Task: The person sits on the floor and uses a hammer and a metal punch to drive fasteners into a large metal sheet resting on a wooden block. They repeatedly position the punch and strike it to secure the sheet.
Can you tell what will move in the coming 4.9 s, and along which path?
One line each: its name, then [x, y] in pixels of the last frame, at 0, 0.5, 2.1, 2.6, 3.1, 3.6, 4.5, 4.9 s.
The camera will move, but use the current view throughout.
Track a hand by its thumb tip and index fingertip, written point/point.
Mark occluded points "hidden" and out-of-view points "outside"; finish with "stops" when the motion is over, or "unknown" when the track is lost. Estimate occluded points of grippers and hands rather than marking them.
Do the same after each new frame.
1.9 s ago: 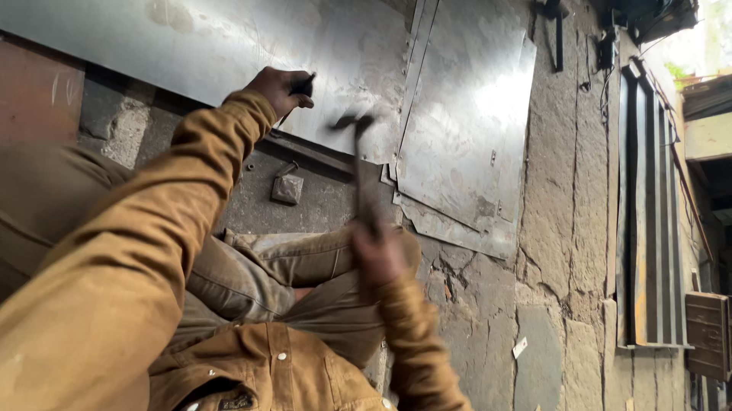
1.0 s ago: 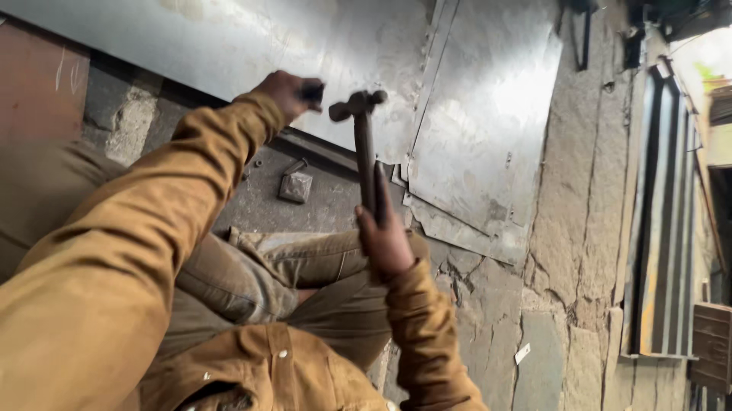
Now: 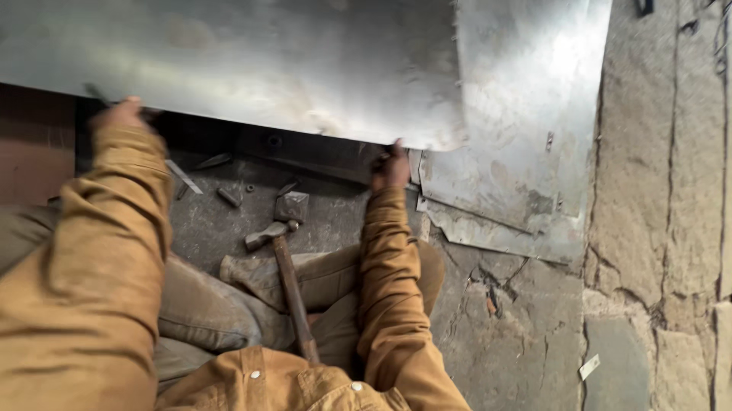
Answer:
ball-peen hammer with wooden handle: [288, 280] [288, 280] [387, 154] [396, 92] [343, 193] [289, 268] [292, 264] [292, 258]
slim pointed metal punch: [140, 135] [233, 159] [304, 104] [299, 108] [280, 98] [156, 83] [246, 154] [254, 155]
large metal sheet with punched edge holes: [252, 57] [256, 70] [258, 74] [258, 74] [258, 74] [258, 74] [286, 77] [294, 82]
left hand: [145, 101]/[146, 124] [237, 123]/[238, 135] [318, 112]/[322, 103] [315, 114]/[317, 107] [294, 93]/[294, 92] [172, 71]/[176, 78] [252, 124]/[255, 136] [260, 126]/[252, 138]
right hand: [400, 140]/[390, 148] [419, 150]/[418, 149] [372, 221]/[375, 211] [401, 178]/[404, 162] [339, 236]/[355, 197] [293, 277]/[290, 257] [294, 269]/[293, 249] [295, 264]/[294, 247]

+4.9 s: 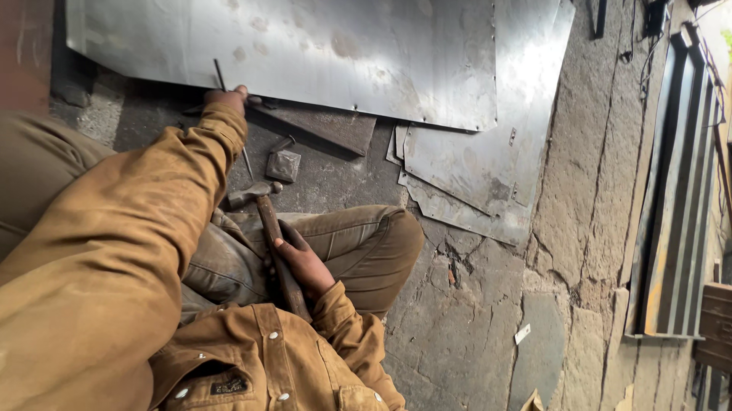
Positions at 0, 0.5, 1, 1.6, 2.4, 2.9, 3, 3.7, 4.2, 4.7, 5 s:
ball-peen hammer with wooden handle: [273, 232] [272, 232] [275, 230] [276, 235] [361, 186] [357, 110] [397, 61] [302, 215] [267, 241] [272, 243] [271, 231]
slim pointed metal punch: [233, 119] [230, 121] [231, 119] [247, 48] [285, 71] [290, 70] [288, 68] [273, 62] [199, 77] [129, 91] [215, 61]
large metal sheet with punched edge holes: [292, 46] [288, 47] [290, 44] [282, 35] [282, 35] [282, 35] [282, 35] [282, 35] [323, 50] [322, 46] [374, 40]
left hand: [243, 88]/[232, 100] [241, 92]/[236, 104] [239, 89]/[234, 101] [250, 27]/[246, 26] [298, 64]/[302, 66] [305, 78]/[311, 69] [305, 81]/[307, 75] [283, 49]/[282, 54] [291, 33]/[283, 39] [214, 40]/[196, 40] [230, 75]/[207, 76]
right hand: [277, 239]/[275, 221] [275, 239]/[274, 220] [277, 240]/[276, 221] [280, 246]/[274, 228] [347, 234]/[367, 199] [362, 164]/[360, 149] [399, 160]/[392, 146] [297, 248]/[311, 215] [272, 254]/[272, 227] [277, 260]/[275, 234] [276, 252]/[275, 227]

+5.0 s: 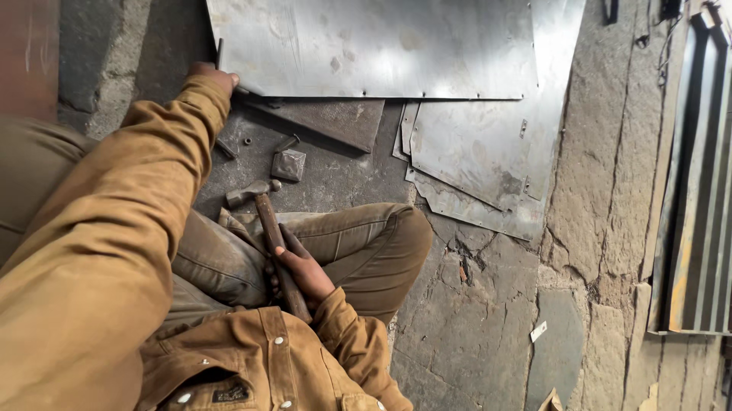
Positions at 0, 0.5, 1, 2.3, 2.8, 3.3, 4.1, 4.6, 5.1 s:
ball-peen hammer with wooden handle: [273, 232] [273, 227] [276, 237] [360, 109] [352, 114] [295, 228] [294, 241] stops
slim pointed metal punch: [218, 66] [224, 73] [250, 30] [289, 85] [296, 77] [301, 91] outside outside outside
large metal sheet with punched edge holes: [372, 40] [371, 43] [360, 31] [360, 31] [360, 31] [360, 31] [362, 4] [351, 38] outside
left hand: [233, 79]/[211, 81] [239, 82]/[221, 85] [258, 34]/[253, 33] [303, 78]/[313, 76] [309, 84]/[316, 82] [312, 88]/[310, 89] [220, 1]/[193, 16] [257, 6]/[238, 27] outside/[180, 7]
right hand: [278, 253]/[278, 228] [276, 243]/[275, 221] [281, 252]/[277, 229] [363, 173]/[380, 130] [349, 176]/[369, 133] [298, 244]/[292, 226] [331, 119]/[324, 131] [351, 148]/[348, 152] [335, 92]/[326, 89]

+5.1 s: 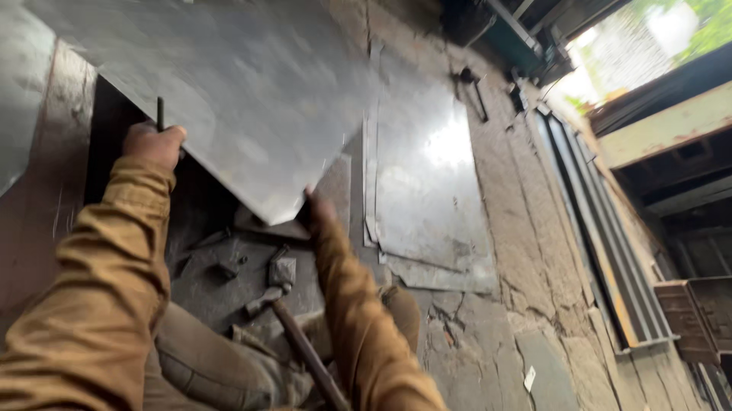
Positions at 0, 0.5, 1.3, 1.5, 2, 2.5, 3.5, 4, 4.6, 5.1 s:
ball-peen hammer with wooden handle: [300, 340] [300, 340] [300, 340] [300, 340] [290, 313] [458, 146] [339, 248] [283, 318] [272, 332] [272, 332]
slim pointed metal punch: [160, 123] [166, 152] [220, 131] [237, 156] [248, 158] [287, 174] [273, 172] [210, 118] [157, 158] [201, 210]
large metal sheet with punched edge holes: [229, 80] [251, 127] [272, 132] [267, 136] [267, 136] [267, 136] [267, 136] [267, 136] [273, 114] [275, 132]
left hand: [183, 126]/[172, 141] [188, 157]/[173, 172] [225, 136]/[217, 133] [239, 138]/[233, 139] [251, 141]/[244, 140] [299, 180]/[298, 173] [284, 162]/[283, 158] [221, 118]/[227, 123] [156, 117]/[151, 123] [216, 182]/[212, 194]
right hand: [307, 184]/[297, 182] [294, 189]/[295, 194] [292, 194]/[296, 189] [308, 261]/[304, 253] [302, 331]/[289, 324] [402, 244]/[412, 213] [338, 291]/[350, 254] [292, 332]/[290, 312] [289, 223]/[284, 201] [284, 226]/[281, 221]

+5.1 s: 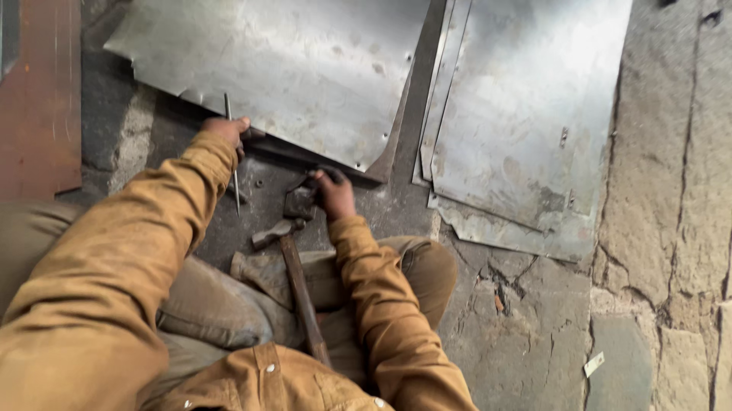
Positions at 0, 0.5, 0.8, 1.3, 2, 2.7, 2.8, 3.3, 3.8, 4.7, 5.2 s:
ball-peen hammer with wooden handle: [297, 283] [297, 283] [297, 283] [305, 269] [520, 108] [621, 146] [370, 153] [311, 254] [309, 289] stops
slim pointed metal punch: [232, 151] [236, 148] [242, 127] [261, 107] [311, 111] [314, 111] [306, 114] [296, 128] [177, 125] [198, 105] [202, 109]
large metal sheet with punched edge holes: [286, 57] [286, 66] [286, 65] [269, 68] [269, 68] [269, 68] [269, 68] [269, 68] [332, 30] [316, 79] [321, 79]
left hand: [245, 119]/[243, 133] [250, 119]/[249, 134] [254, 120]/[248, 135] [264, 88]/[256, 87] [321, 119]/[323, 117] [321, 119]/[329, 114] [317, 120]/[327, 109] [306, 123]/[302, 125] [174, 75]/[149, 93] [212, 114]/[195, 116] [214, 118]/[196, 119]
right hand: [319, 172]/[318, 165] [345, 159]/[336, 159] [341, 164]/[333, 166] [304, 310]/[314, 273] [430, 241]/[440, 209] [421, 209]/[428, 172] [364, 222]/[379, 169] [315, 270]/[312, 256] [364, 169]/[355, 169] [398, 168]/[394, 169] [398, 168]/[394, 170]

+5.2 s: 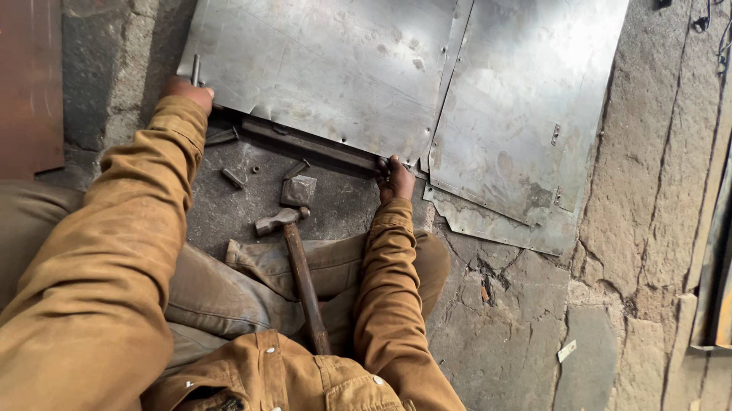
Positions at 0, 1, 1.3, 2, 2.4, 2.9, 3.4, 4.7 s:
ball-peen hammer with wooden handle: [302, 272] [309, 255] [330, 227] [594, 71] [357, 189] [285, 268] stops
slim pointed metal punch: [194, 80] [271, 85] [296, 92] [313, 97] [300, 80] [172, 18] [154, 93] [224, 94]
large metal sheet with punched edge holes: [326, 57] [320, 55] [320, 55] [320, 55] [320, 55] [314, 54] [316, 46] [342, 54]
left hand: [207, 90]/[187, 90] [276, 66]/[263, 63] [316, 88]/[309, 80] [327, 104]/[326, 93] [318, 80]/[315, 72] [195, 38]/[190, 48] [167, 46]/[159, 61] [237, 89]/[216, 88]
right hand: [396, 154]/[392, 156] [311, 268]/[296, 270] [322, 265]/[330, 240] [461, 186]/[457, 172] [346, 244]/[366, 202] [341, 195]/[333, 200] [380, 146]/[376, 147] [401, 146]/[399, 144]

